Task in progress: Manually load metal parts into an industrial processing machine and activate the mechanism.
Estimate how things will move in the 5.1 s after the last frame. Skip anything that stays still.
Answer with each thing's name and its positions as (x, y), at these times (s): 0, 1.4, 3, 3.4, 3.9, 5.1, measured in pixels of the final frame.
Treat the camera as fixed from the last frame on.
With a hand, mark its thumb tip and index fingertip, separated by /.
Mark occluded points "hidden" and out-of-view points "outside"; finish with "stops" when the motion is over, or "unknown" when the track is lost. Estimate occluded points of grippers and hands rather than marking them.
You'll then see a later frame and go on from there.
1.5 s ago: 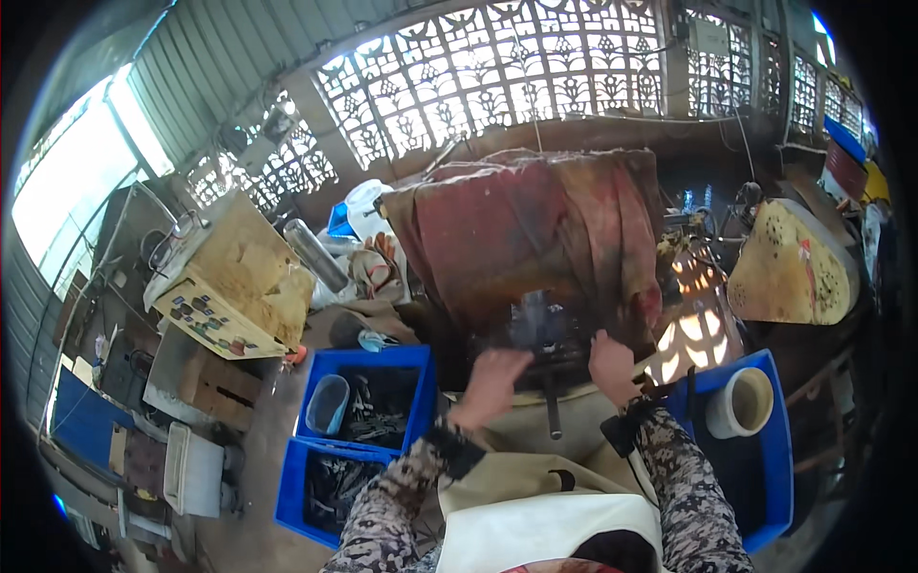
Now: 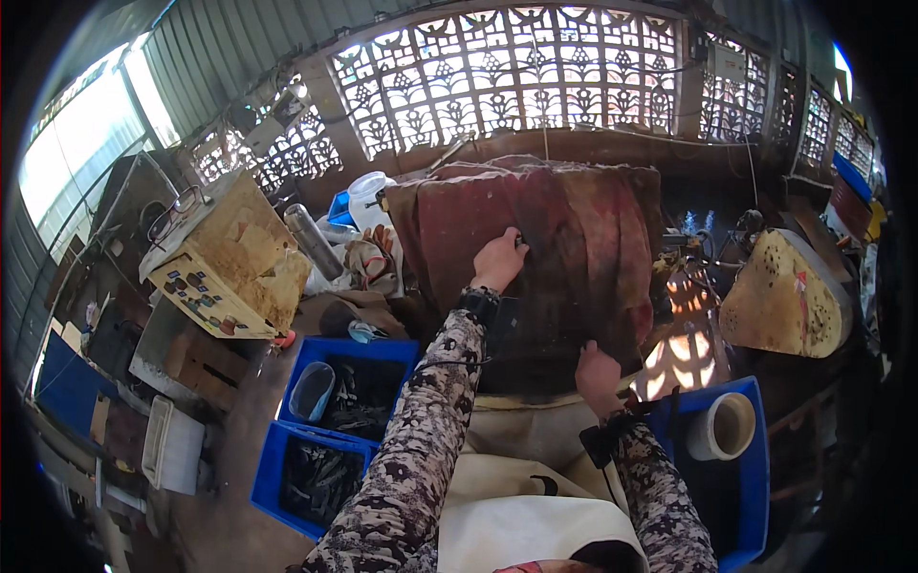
flat dark metal blank: hidden hidden hidden hidden (333, 448) (484, 343)
left hand: (525, 248)/(515, 237) (330, 485)/(321, 475) (350, 508)/(346, 505) (346, 502)/(341, 500) (340, 458)/(340, 452) (488, 355)/(488, 349)
right hand: (583, 353)/(589, 355) (603, 333)/(612, 328) (610, 339)/(609, 328) (588, 345)/(591, 348) (581, 352)/(580, 354) (585, 352)/(592, 355)

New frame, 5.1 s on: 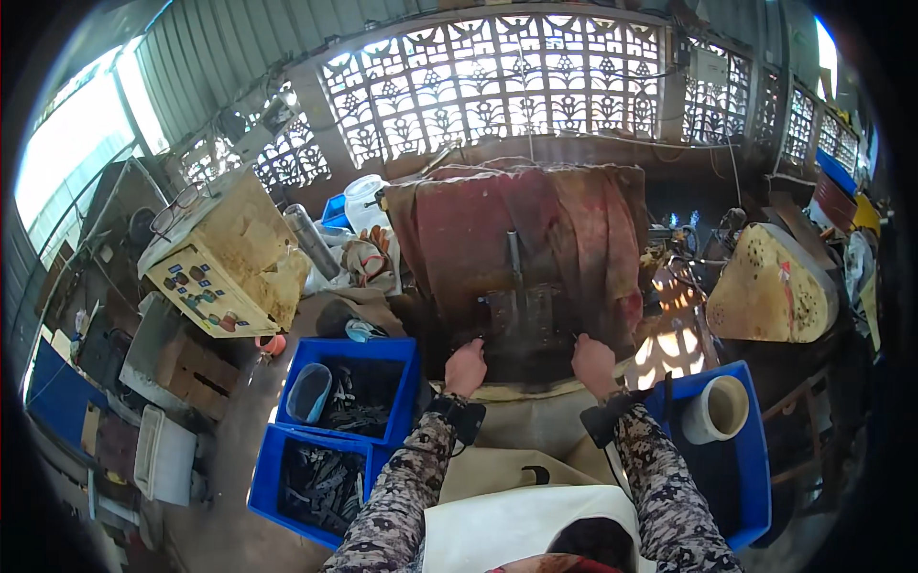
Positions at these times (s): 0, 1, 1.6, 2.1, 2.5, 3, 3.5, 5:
thin dark metal strip: (575, 337) (537, 249) (501, 226) stops
left hand: (481, 351)/(481, 345) (484, 355)/(485, 351) (487, 359)/(490, 350) (490, 358)/(493, 351) (489, 359)/(492, 353) stops
right hand: (577, 345)/(583, 348) (540, 265)/(549, 266) (502, 235)/(513, 236) stops

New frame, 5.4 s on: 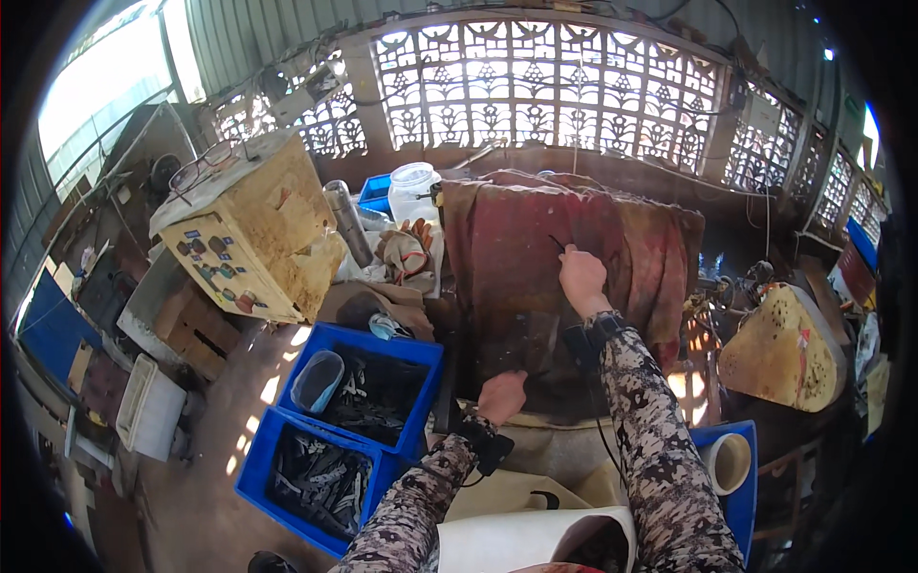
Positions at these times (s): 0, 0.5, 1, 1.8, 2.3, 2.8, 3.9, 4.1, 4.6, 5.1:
metal lever handle of the machine clamp: (567, 274) (569, 275) (569, 273) (569, 274) (568, 273) (581, 305) (568, 442) stops
thin dark metal strip: (558, 245) (561, 243) (560, 242) (560, 243) (560, 242) (570, 276) (599, 395) (599, 375) (603, 370) (614, 399)
flat dark metal blank: (516, 368) (520, 364) (518, 369) (520, 371) (519, 370) (500, 348) hidden hidden (538, 376) (536, 365)
flat dark metal blank: hidden hidden hidden hidden hidden hidden (524, 364) (553, 351) (595, 367) (605, 397)
left hand: (518, 388)/(522, 382) (521, 389)/(527, 380) (520, 389)/(525, 381) (522, 389)/(527, 385) (520, 390)/(526, 386) (502, 368)/(515, 343) (511, 366)/(505, 370) (539, 370)/(530, 374) (543, 394)/(557, 372) (518, 359)/(532, 355)
right hand: (561, 256)/(569, 259) (566, 255)/(574, 258) (562, 254)/(571, 257) (564, 256)/(572, 259) (562, 255)/(572, 257) (570, 292)/(580, 292) (587, 414)/(585, 409) (586, 377)/(584, 374) (591, 374)/(589, 369) (602, 414)/(599, 414)

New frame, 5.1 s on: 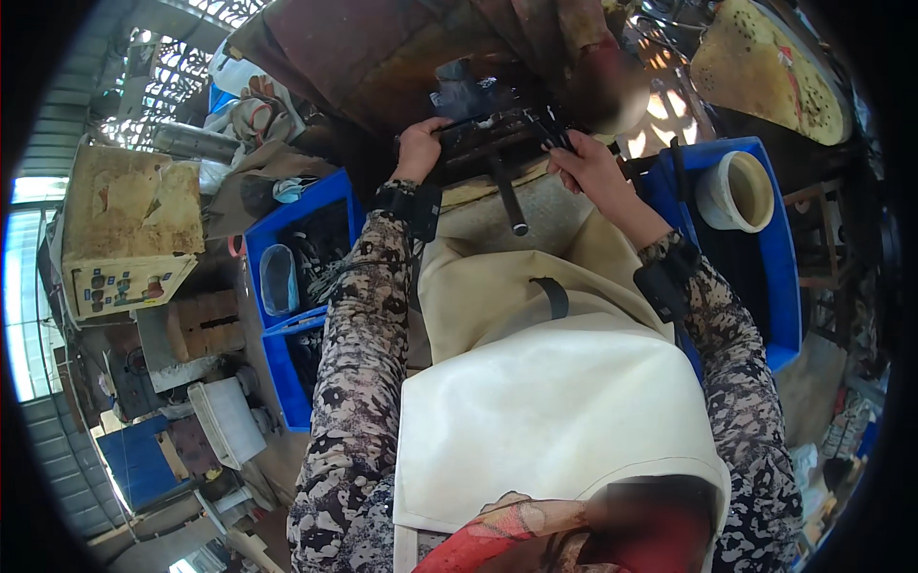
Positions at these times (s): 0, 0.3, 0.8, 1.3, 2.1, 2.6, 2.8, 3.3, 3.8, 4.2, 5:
metal lever handle of the machine clamp: (511, 205) (511, 205) (511, 205) (511, 205) (475, 178) (407, 32) (405, 25) (407, 29) stops
thin dark metal strip: (558, 129) (569, 146) (642, 137) (677, 152) (687, 155) (694, 182) (699, 184) stops
flat dark metal blank: (544, 130) (556, 146) (632, 142) (668, 154) (663, 160) hidden hidden hidden hidden hidden hidden
left hand: (433, 133)/(446, 121) (431, 140)/(450, 124) (427, 141)/(446, 129) (417, 167)/(415, 139) (485, 183)/(485, 164) (417, 25)/(394, 11) (412, 22)/(387, 9) (411, 43)/(387, 30) (356, 203)/(350, 188) (327, 330)/(317, 330) (370, 330)/(367, 331)
right hand: (551, 152)/(548, 153) (568, 172)/(569, 173) (636, 159)/(635, 153) (668, 158)/(675, 158) (676, 158)/(680, 161) (688, 187)/(688, 179) (693, 192)/(694, 185) (697, 197)/(696, 190) stops

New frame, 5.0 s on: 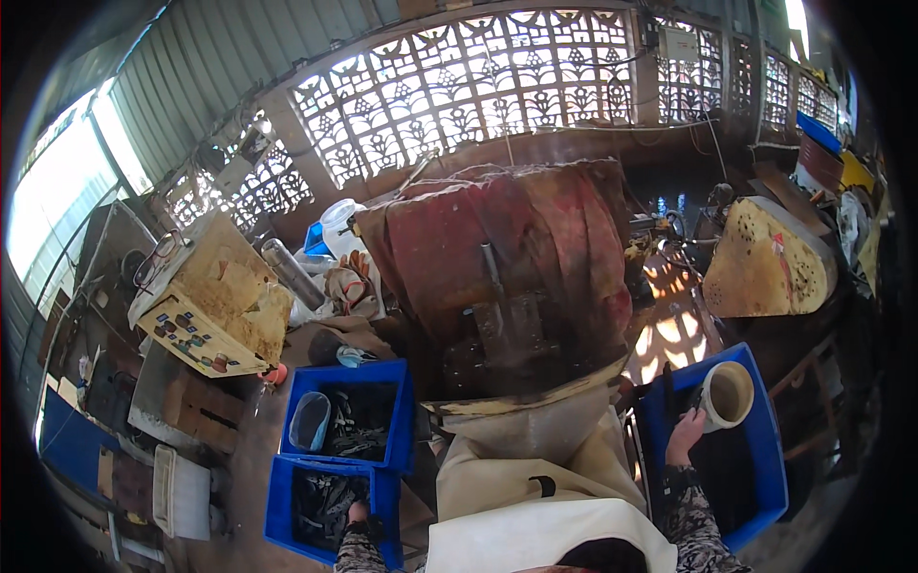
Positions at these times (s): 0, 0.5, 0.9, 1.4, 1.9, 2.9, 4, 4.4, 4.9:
thin dark metal strip: (699, 403) (700, 399) (699, 399) (698, 400) (698, 400) (700, 399) (581, 321) (566, 328) (564, 330)
flat gray metal blank: hidden hidden (319, 492) (314, 485) (346, 486) (456, 340) (461, 347) (467, 349) (470, 358)
left hand: (375, 498)/(371, 497) (352, 499)/(350, 500) (321, 494)/(321, 493) (315, 491)/(319, 490) (324, 484)/(329, 480) (459, 357)/(458, 337) (459, 362)/(457, 352) (462, 363)/(460, 357) (465, 369)/(463, 369)
right hand: (694, 408)/(691, 410) (695, 406)/(689, 410) (710, 387)/(703, 396) (707, 393)/(699, 402) (695, 408)/(690, 409) (695, 407)/(693, 404) (599, 335)/(597, 322) (579, 342)/(575, 332) (581, 346)/(576, 336)

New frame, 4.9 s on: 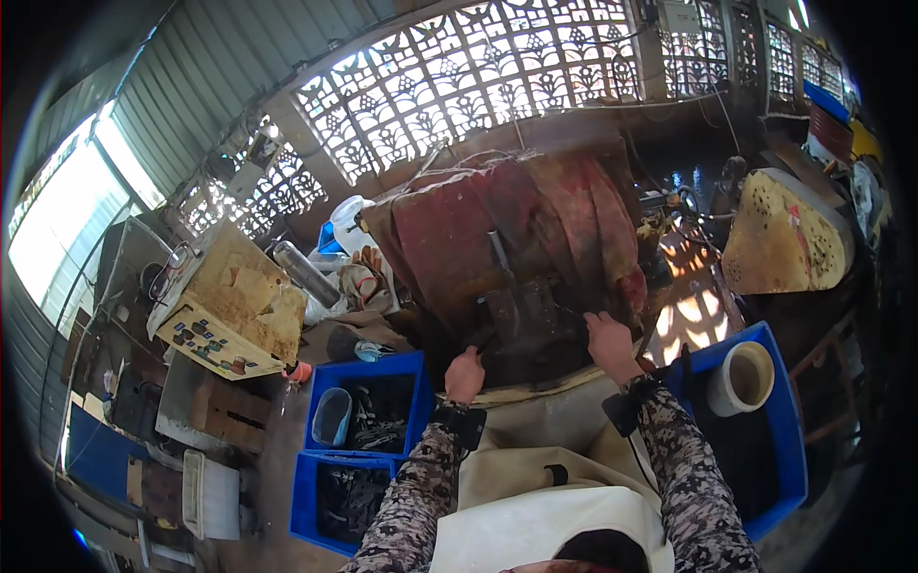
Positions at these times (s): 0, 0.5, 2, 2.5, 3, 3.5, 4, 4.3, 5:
flat gray metal blank: (482, 344) (483, 341) (492, 228) (492, 227) (490, 229) (493, 226) stops
left hand: (477, 356)/(475, 356) (478, 357)/(475, 355) (496, 239)/(489, 229) stops

